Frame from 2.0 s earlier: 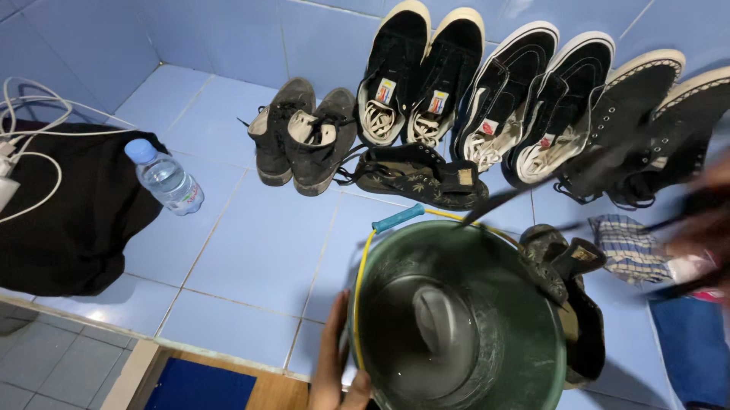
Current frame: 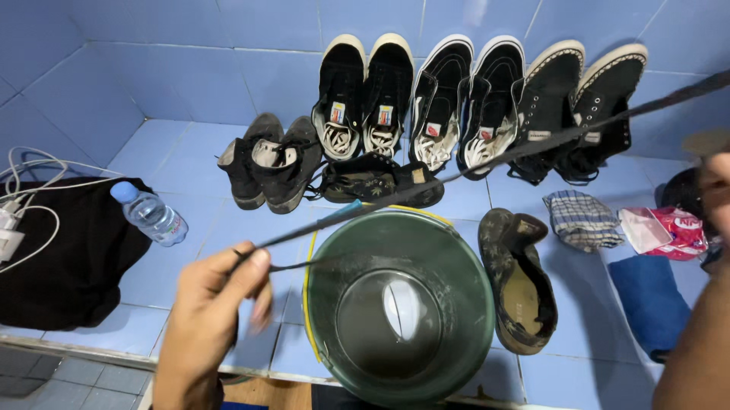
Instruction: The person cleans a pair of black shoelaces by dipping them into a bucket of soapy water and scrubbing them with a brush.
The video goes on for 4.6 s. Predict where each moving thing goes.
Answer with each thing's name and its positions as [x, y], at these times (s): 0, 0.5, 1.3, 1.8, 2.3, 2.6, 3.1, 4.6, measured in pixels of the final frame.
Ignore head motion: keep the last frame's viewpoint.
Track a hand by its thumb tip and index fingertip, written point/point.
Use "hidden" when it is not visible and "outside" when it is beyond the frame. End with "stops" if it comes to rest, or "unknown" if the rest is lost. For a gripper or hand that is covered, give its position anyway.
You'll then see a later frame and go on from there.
black shoelace: [479, 169] [596, 168] [413, 130] [387, 256] [441, 216] [424, 208] [394, 224] [352, 285]
left hand: [272, 267]/[271, 304] [338, 375]/[337, 279] [444, 13]/[447, 91] [312, 277]/[290, 281] [332, 296]/[327, 272] [411, 264]/[370, 155] [360, 317]/[340, 282] [326, 296]/[316, 223]

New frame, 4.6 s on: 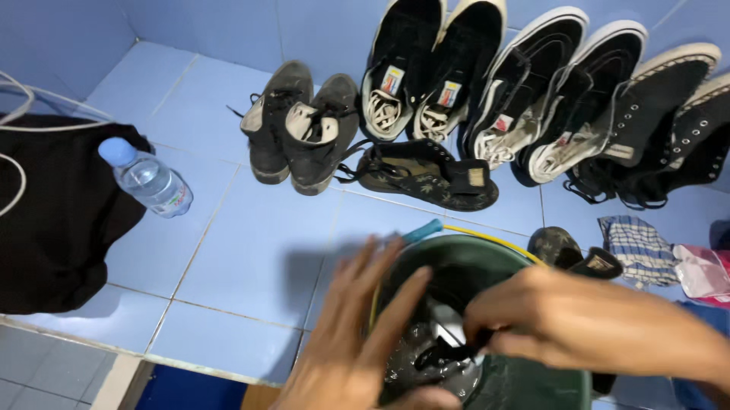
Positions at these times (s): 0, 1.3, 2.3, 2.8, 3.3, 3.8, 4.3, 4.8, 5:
black shoelace: [451, 351] [497, 378] [471, 367] [479, 378] [484, 382] [486, 363] [492, 335] [532, 362] [523, 360]
left hand: [450, 397]/[428, 275] [500, 397]/[446, 404] [475, 390]/[444, 382] [467, 399]/[457, 393] [452, 388]/[422, 406] [438, 397]/[436, 383] [442, 378]/[431, 390] [530, 380]/[505, 383] [505, 389]/[487, 388]
right hand: [475, 351]/[480, 355] [516, 394]/[550, 397] [504, 384]/[472, 355] unknown

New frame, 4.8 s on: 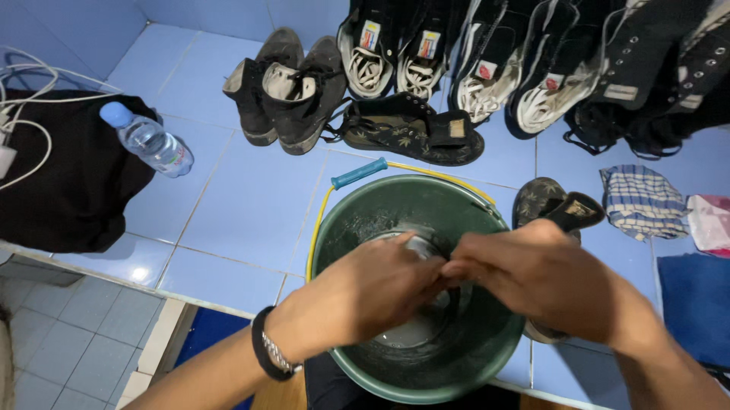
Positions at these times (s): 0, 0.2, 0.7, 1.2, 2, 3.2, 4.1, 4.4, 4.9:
black shoelace: [445, 273] [441, 274] [450, 236] [446, 265] [466, 252] [433, 272] [449, 238] [450, 240] [449, 278]
left hand: [444, 291]/[426, 295] [426, 301]/[414, 303] [413, 308]/[422, 299] [439, 301]/[397, 307] [398, 321]/[374, 296] [448, 308]/[440, 218] [396, 299]/[358, 310] [368, 303]/[341, 314] [449, 280]/[431, 285]
right hand: [453, 277]/[466, 286] [468, 270]/[468, 268] [499, 232]/[503, 240] [474, 257]/[478, 250] [529, 241]/[530, 244] [455, 267]/[459, 265] [507, 210]/[505, 223] [515, 204]/[515, 224] [449, 269]/[468, 281]

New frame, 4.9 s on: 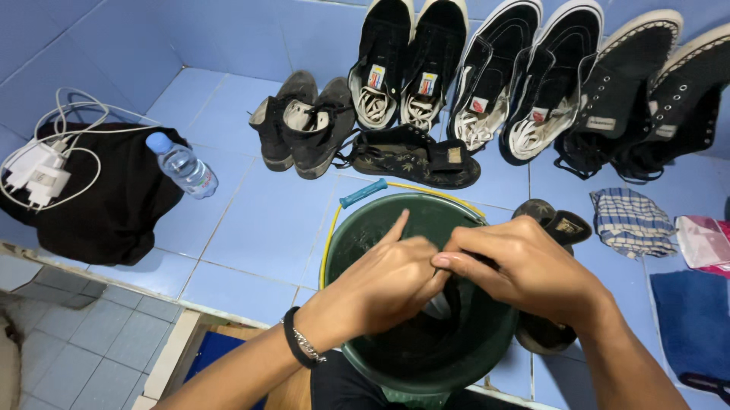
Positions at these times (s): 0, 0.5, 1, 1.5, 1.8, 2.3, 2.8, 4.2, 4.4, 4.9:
black shoelace: [445, 279] [430, 249] [438, 256] [437, 254] [438, 265] [441, 279] [440, 286] [372, 255] [399, 275] [374, 247]
left hand: [445, 281]/[430, 288] [413, 280]/[388, 291] [398, 283]/[387, 272] [446, 273]/[424, 284] [427, 293]/[395, 301] [414, 298]/[388, 314] [405, 291]/[368, 312] [324, 226]/[306, 266] [369, 268]/[341, 303] [299, 195]/[285, 237]
right hand: [444, 269]/[462, 281] [461, 229]/[465, 241] [480, 252]/[483, 258] [449, 257]/[468, 263] [477, 250]/[473, 259] [478, 271]/[476, 274] [485, 288]/[484, 294] [440, 296]/[452, 323] [446, 315]/[414, 256] [447, 304]/[450, 341]

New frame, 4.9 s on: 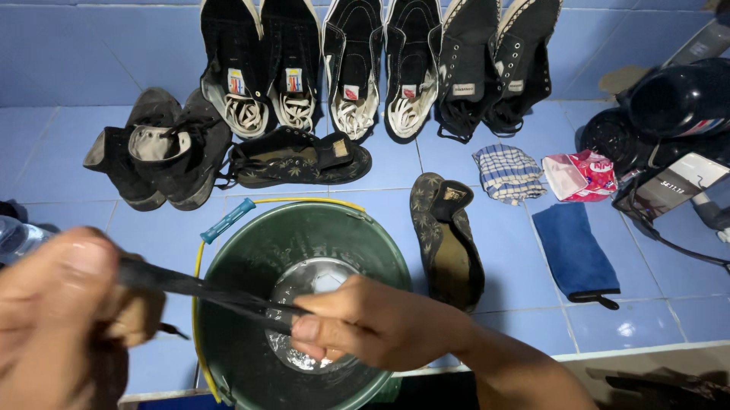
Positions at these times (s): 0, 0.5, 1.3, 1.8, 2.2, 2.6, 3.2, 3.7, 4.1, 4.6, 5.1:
black shoelace: [211, 294] [209, 274] [295, 306] [270, 271] [283, 282] [351, 217] [328, 221] [323, 244] [304, 261] [307, 265] [210, 292]
left hand: [95, 258]/[93, 316] [113, 297]/[115, 310] [311, 341]/[297, 312] [290, 284]/[308, 336] [270, 269]/[303, 292] [242, 264]/[248, 305] [74, 285]/[133, 290] [291, 295]/[303, 271] [324, 292]/[345, 255] [274, 257]/[293, 262] [164, 279]/[186, 324]
right hand: [301, 336]/[325, 368] [339, 337]/[332, 335] [315, 284]/[314, 294] [304, 246]/[310, 247] [313, 303]/[316, 293] [397, 212]/[389, 222] [436, 138]/[448, 186] [352, 254]/[346, 263] [332, 249]/[344, 271] [321, 259]/[335, 276] [376, 199]/[364, 208]

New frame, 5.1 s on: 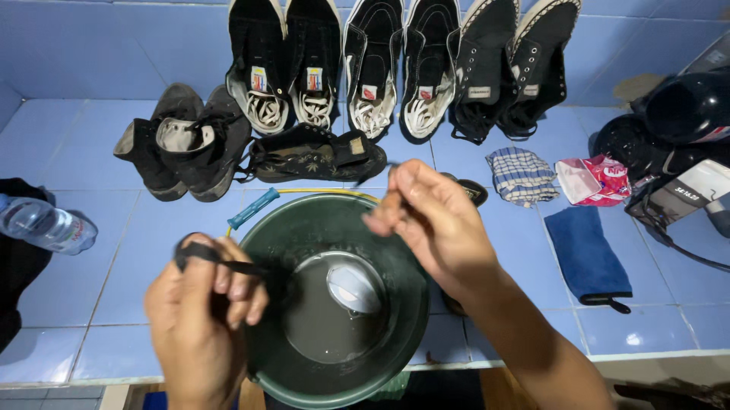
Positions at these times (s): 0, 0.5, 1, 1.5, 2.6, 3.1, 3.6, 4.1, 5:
black shoelace: [245, 268] [299, 272] [328, 259] [365, 237] [305, 204] [304, 234] [238, 200] [244, 232] [375, 151]
left hand: [205, 252]/[222, 296] [307, 277]/[312, 265] [327, 261]/[302, 244] [194, 233]/[260, 241] [301, 227]/[328, 185] [322, 241]/[323, 253] [215, 152]/[267, 187] [82, 166]/[152, 208] [230, 266]/[234, 271]
right hand: [402, 188]/[389, 197] [362, 221]/[335, 232] [322, 299]/[327, 268] [370, 229]/[366, 223] [332, 171]/[331, 180] [274, 195]/[288, 209] [336, 187]/[305, 144] [381, 258]/[411, 279] [457, 86]/[435, 123]

